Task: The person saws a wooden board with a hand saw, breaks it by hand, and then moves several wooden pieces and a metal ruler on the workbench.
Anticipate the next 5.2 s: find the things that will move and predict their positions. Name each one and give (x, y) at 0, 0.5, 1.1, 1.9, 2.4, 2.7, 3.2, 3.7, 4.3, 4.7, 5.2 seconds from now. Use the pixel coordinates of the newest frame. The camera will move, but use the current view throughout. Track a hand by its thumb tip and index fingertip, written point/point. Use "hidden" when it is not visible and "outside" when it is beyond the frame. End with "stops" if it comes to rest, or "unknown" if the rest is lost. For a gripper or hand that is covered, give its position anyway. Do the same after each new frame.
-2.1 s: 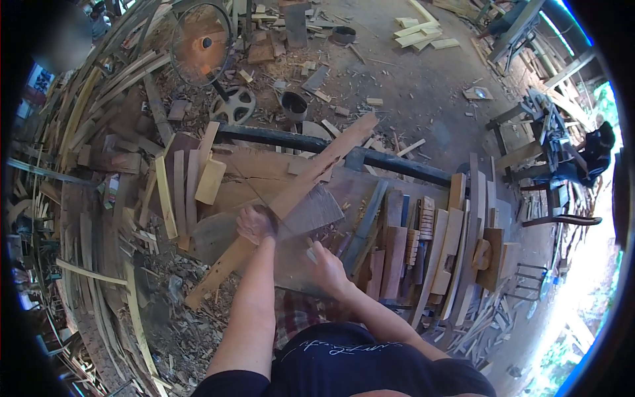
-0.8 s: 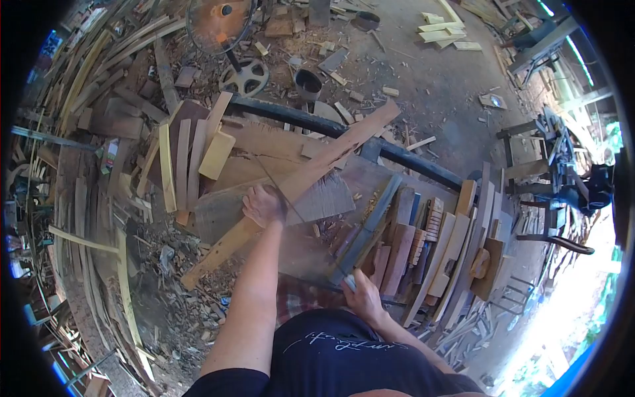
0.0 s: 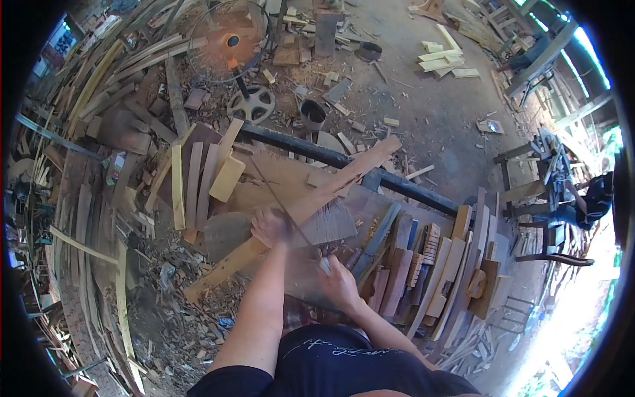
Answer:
hand saw with light blue handle: (293, 223) (300, 232) (320, 256) (294, 225) (291, 221) (287, 216) (272, 207) (305, 242) (292, 227) (305, 240) (300, 235)
long reddish wooden board: (296, 215) (293, 214) (293, 214) (291, 212) (289, 208) (282, 217) (280, 220) (285, 217) stops
right hand: (320, 272)/(330, 267) (328, 282)/(338, 278) (349, 312)/(359, 305) (324, 275)/(334, 271) (324, 270)/(335, 266) (315, 259)/(326, 256) (303, 253)/(313, 249) (343, 299)/(352, 294) (322, 275)/(331, 272) (339, 295)/(349, 292) (340, 295)/(349, 290)

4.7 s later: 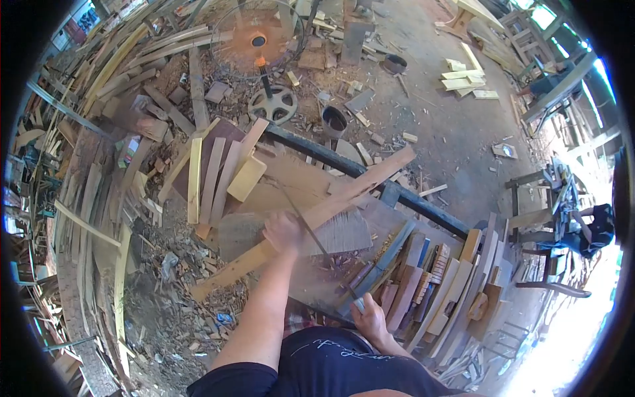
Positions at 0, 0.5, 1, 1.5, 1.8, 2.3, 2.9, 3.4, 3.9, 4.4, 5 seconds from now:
hand saw with light blue handle: (322, 249) (318, 243) (321, 248) (315, 239) (304, 222) (296, 219) (299, 218) (302, 221) (303, 225) stops
long reddish wooden board: (306, 221) (303, 223) (304, 220) (303, 220) (298, 219) (287, 229) stops
left hand: (287, 214)/(285, 218) (287, 215)/(284, 218) (285, 214)/(283, 217) (285, 213)/(283, 217) (283, 213)/(281, 214) (306, 327)/(302, 323) (305, 375)/(305, 364) (301, 385)/(307, 358) (302, 373)/(311, 346) (306, 378)/(316, 353) (251, 265)/(249, 260)
right hand: (350, 306)/(360, 304) (351, 306)/(360, 302) (353, 308)/(360, 303) (349, 301)/(357, 296) (334, 274)/(345, 271) (332, 275)/(342, 273) (335, 273)/(346, 262) (335, 275)/(343, 266) (334, 275)/(344, 272) (331, 276)/(342, 274) (333, 281)/(344, 280)

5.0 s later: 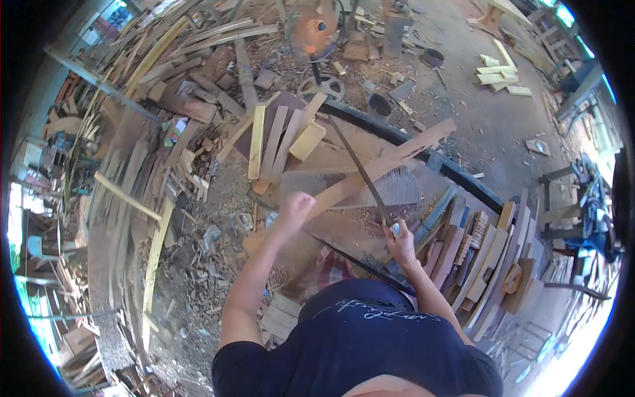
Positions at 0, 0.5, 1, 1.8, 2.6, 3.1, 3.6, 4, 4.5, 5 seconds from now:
hand saw with light blue handle: (365, 176) (368, 183) (369, 183) (372, 178) (371, 179) (371, 178) (371, 177) (372, 178) (373, 185) (374, 186)
short yellow wooden block: (307, 141) (312, 135) (326, 138) (303, 138) stops
wide grey-brown wooden slat: (273, 142) (273, 142) (273, 142) (277, 129) (314, 128) (323, 131) stops
yellow wooden slat: (256, 142) (256, 142) (256, 142) (256, 142) (256, 142) (256, 142) (256, 142) (256, 142) (257, 137) (281, 139)
left hand: (315, 204)/(313, 201) (310, 146)/(301, 140) (324, 152)/(315, 140) (279, 140)/(270, 133) (311, 124)/(311, 125) (318, 132)/(316, 130) (317, 131)/(316, 131) (284, 131)/(276, 129) (261, 141)/(250, 139) (276, 136)/(277, 137)
right hand: (387, 228)/(397, 227) (380, 236)/(389, 237) (376, 236)/(384, 239) (375, 238)/(384, 242) (375, 238)/(384, 242) (372, 235)/(379, 239) (375, 236)/(381, 240) (376, 239)/(382, 243) (377, 245)/(383, 250) (377, 246)/(382, 250)

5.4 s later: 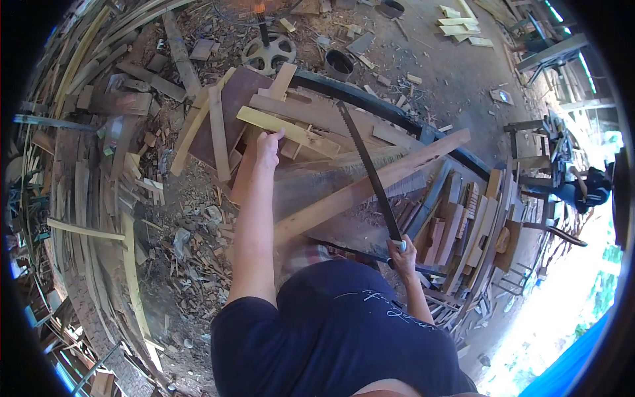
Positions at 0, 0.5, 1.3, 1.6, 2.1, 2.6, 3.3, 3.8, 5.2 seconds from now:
narrow light brown wooden slat: (218, 133) (218, 133) (223, 133) (258, 137) (275, 142) (279, 143) stops
left hand: (283, 129)/(280, 128) (283, 126)/(281, 127) (224, 137)/(219, 140) (263, 142)/(258, 138) (285, 145)/(276, 145) (290, 151)/(282, 149) (289, 153)/(281, 151) (281, 130)/(286, 116) (287, 118)/(305, 106)

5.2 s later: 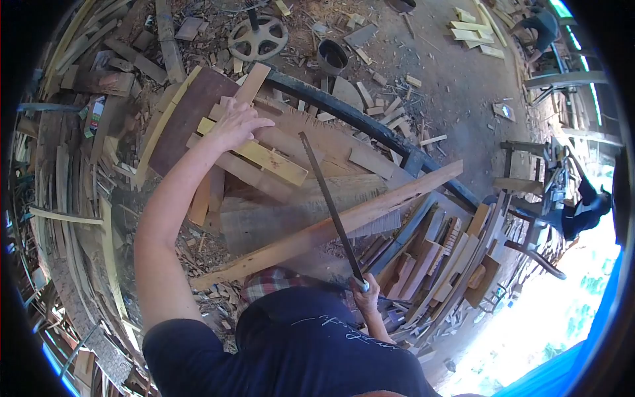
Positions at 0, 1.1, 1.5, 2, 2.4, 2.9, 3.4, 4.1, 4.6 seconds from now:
left hand: (250, 137)/(270, 125) (247, 130)/(262, 116) (234, 154)/(246, 139) (239, 151)/(251, 143) (239, 150)/(251, 141) (239, 150)/(251, 141) (238, 151)/(251, 141) (238, 181)/(243, 163) (238, 181)/(246, 167)

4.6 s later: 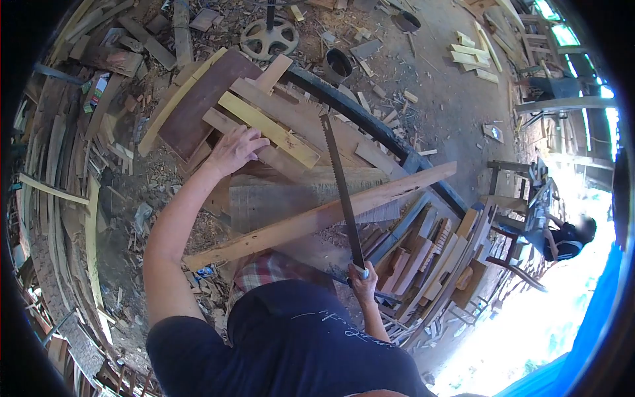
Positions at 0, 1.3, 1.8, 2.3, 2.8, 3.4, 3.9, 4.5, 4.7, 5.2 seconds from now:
narrow light brown wooden slat: (254, 145) (253, 144) (246, 138) stops
left hand: (253, 156)/(264, 142) (253, 156)/(265, 143) (246, 151)/(258, 137) (251, 159)/(260, 139) (250, 159)/(259, 139) (250, 157)/(260, 138) (251, 158)/(258, 138) (263, 137)/(276, 124) stops

